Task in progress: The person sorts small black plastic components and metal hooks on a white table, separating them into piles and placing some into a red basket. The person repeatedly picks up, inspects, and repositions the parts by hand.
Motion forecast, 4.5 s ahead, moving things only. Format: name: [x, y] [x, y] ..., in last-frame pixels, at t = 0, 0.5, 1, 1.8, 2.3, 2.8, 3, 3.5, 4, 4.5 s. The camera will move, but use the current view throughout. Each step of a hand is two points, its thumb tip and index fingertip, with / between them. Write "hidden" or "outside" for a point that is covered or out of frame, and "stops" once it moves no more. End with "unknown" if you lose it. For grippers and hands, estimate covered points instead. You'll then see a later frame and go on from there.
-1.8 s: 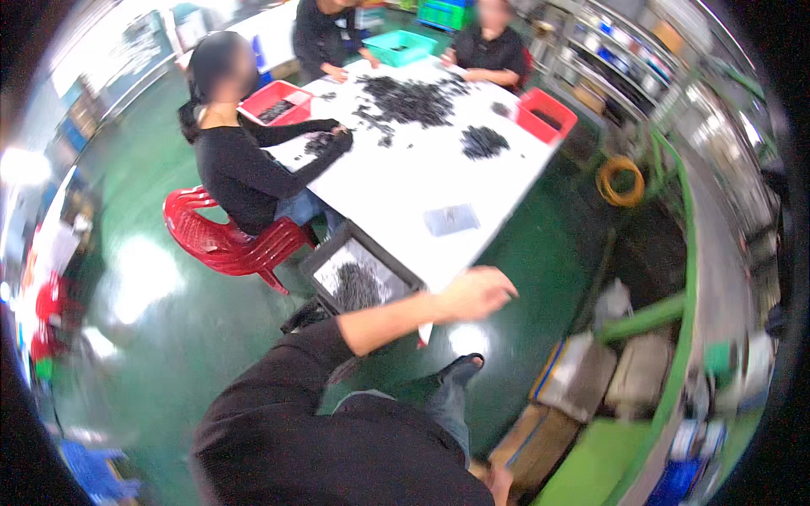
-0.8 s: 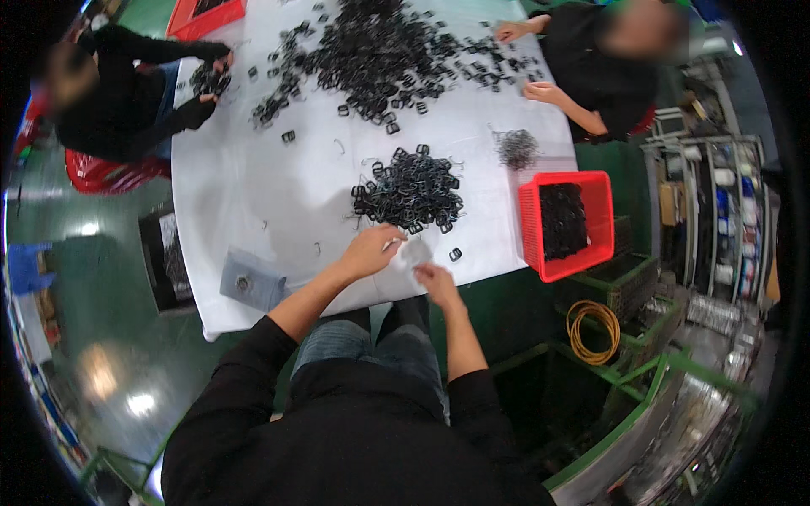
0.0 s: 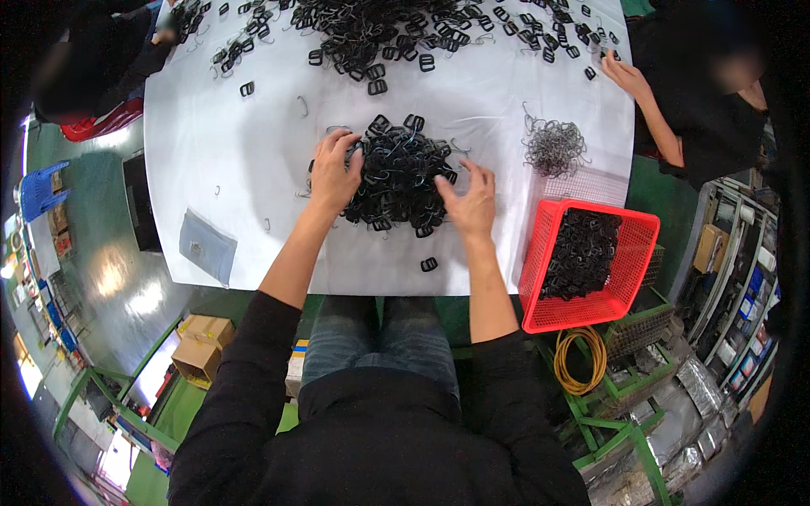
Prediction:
left hand: [357, 153]/[356, 137] [390, 159]/[389, 150] [333, 173]/[332, 160] [329, 126]/[335, 98] [270, 235]/[238, 223] [250, 132]/[219, 131] [286, 87]/[263, 63] [354, 111]/[364, 92] [377, 138]/[376, 127] [352, 141]/[359, 134]
right hand: [441, 181]/[466, 163] [398, 185]/[416, 163] [440, 196]/[443, 182] [443, 170]/[446, 160] [451, 184]/[454, 165] [453, 200]/[455, 184] [444, 198]/[449, 183] [458, 214]/[469, 200] [471, 222]/[479, 209] [479, 225]/[489, 213]

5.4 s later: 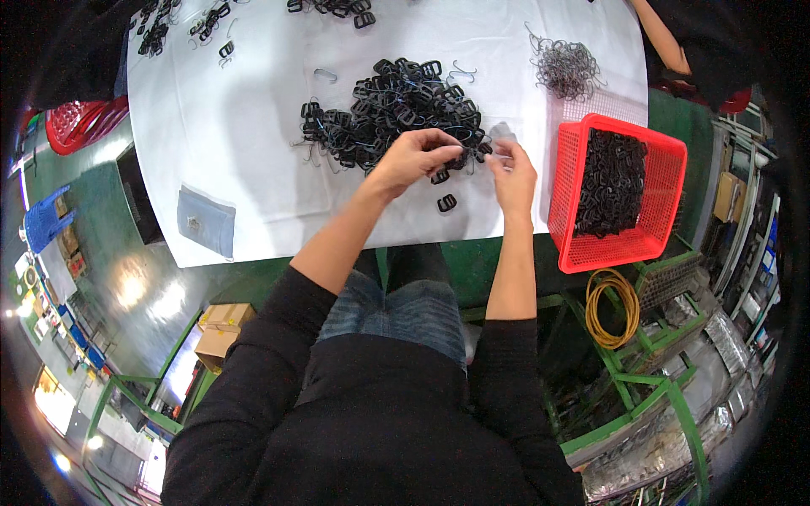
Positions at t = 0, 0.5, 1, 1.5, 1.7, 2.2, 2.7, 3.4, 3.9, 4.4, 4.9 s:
handful of black buckles: hidden hidden hidden [378, 153] [369, 153] [409, 181] [424, 195] [406, 193] [398, 185] [388, 167] [388, 161]
black plastic buckle: hidden hidden hidden [486, 158] [481, 166] [485, 168] [466, 172] [437, 171] [428, 167] [423, 160] [425, 159]
left hand: [460, 153]/[461, 149] [447, 140]/[441, 127] [419, 143]/[409, 141] [398, 142]/[390, 151] [378, 135]/[380, 140] [404, 151]/[426, 154] [450, 177]/[454, 171] [423, 167]/[429, 163] [412, 160]/[421, 155] [409, 155]/[415, 148] [409, 150]/[414, 144]
right hand: [486, 157]/[498, 142] [483, 161]/[490, 150] [481, 109]/[481, 110] [491, 154]/[494, 147] [490, 163]/[492, 158] [492, 165]/[496, 162] [479, 171]/[483, 165] [451, 173]/[446, 165] [442, 172]/[436, 172] [443, 163]/[434, 164] [440, 162]/[433, 161]

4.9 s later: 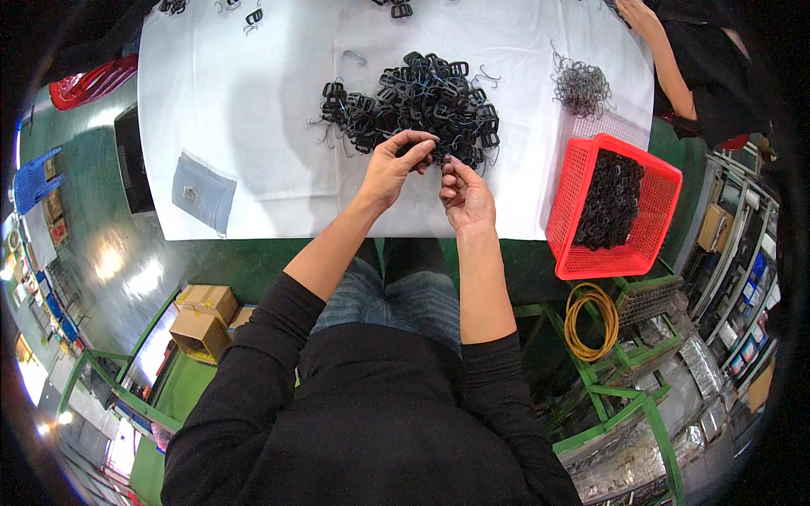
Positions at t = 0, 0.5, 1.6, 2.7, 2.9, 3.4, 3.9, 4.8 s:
small pile of black buckles and hooks: [418, 108] [418, 108] [418, 108] [385, 111] [387, 110] [372, 104] stops
handful of black buckles: hidden hidden hidden [288, 115] [284, 120] [270, 137] [272, 105] [252, 120]
left hand: [428, 144]/[433, 139] [439, 152]/[443, 145] [602, 190]/[603, 152] [300, 116]/[298, 112] [292, 114]/[287, 108] [272, 118]/[280, 127] [286, 98]/[285, 98] [275, 112]/[271, 112]
right hand: [454, 159]/[447, 158] [450, 156]/[447, 157] [594, 214]/[618, 207] [428, 113]/[432, 89] [407, 124]/[411, 87] [355, 20]/[366, 16] [355, 95]/[366, 110] [350, 80]/[351, 77]

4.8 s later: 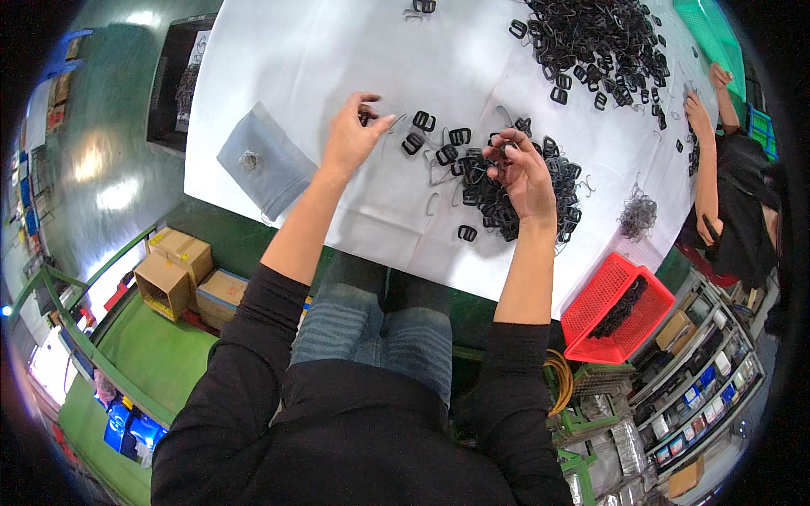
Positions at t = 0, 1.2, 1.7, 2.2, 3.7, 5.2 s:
handful of black buckles: [367, 115] [406, 135] [421, 167] [400, 159] [369, 174] [469, 172]
handful of black buckles: [502, 154] hidden hidden [534, 222] hidden hidden
left hand: [399, 122]/[390, 117] [421, 133]/[417, 132] [431, 172]/[423, 157] [420, 163]/[409, 169] [380, 148]/[389, 154] [490, 187]/[504, 170]
right hand: [503, 143]/[497, 135] [454, 147]/[463, 144] [503, 176]/[504, 183] [541, 214]/[533, 205] [471, 150]/[478, 147] [512, 196]/[515, 194]

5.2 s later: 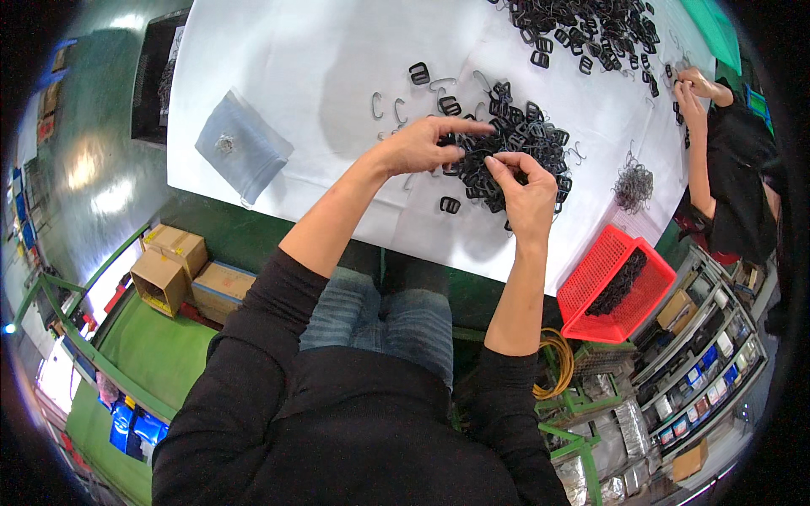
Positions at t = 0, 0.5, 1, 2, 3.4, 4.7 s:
handful of black buckles: [445, 139] [450, 145] [443, 156] [373, 103] [365, 122] hidden
handful of black buckles: hidden [526, 176] [515, 174] [490, 148] hidden hidden
left hand: [468, 153]/[483, 136] [477, 163]/[477, 158] [472, 166]/[471, 157] [394, 82]/[401, 83] [380, 90]/[400, 92] [422, 154]/[416, 127]
right hand: [493, 162]/[497, 161] [503, 158]/[509, 156] [493, 156]/[498, 152] [466, 118]/[468, 115] [451, 146]/[458, 140] [451, 165]/[464, 161]

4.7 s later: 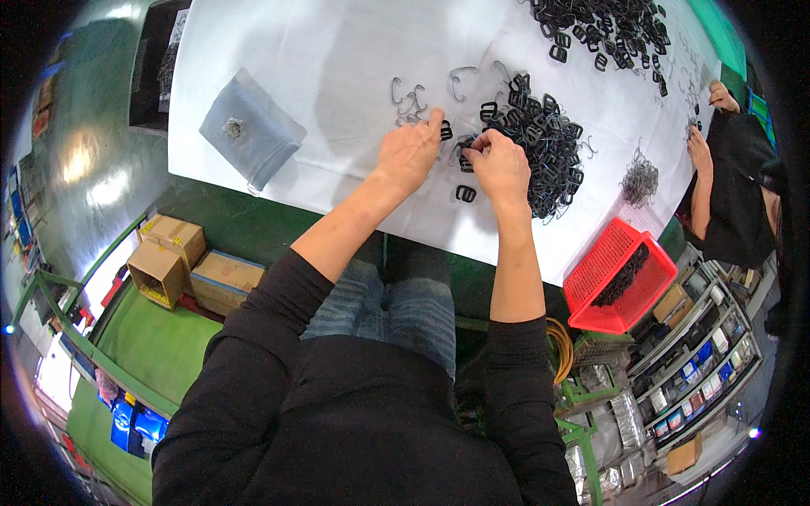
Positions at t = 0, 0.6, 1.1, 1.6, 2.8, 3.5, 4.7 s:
handful of black buckles: hidden [401, 139] [505, 194] [638, 269] hidden hidden hidden
handful of black buckles: hidden [514, 201] [591, 255] [635, 291] hidden hidden hidden
left hand: [437, 142]/[432, 115] [430, 133]/[422, 136] [532, 187]/[521, 188] [636, 274]/[646, 239] [371, 87]/[374, 102] [458, 101]/[458, 89] [428, 110]/[433, 103]
right hand: [467, 154]/[480, 150] [502, 163]/[505, 165] [556, 224]/[554, 222] [630, 282]/[646, 282] [450, 91]/[454, 76] [492, 99]/[489, 86] [444, 120]/[452, 116]

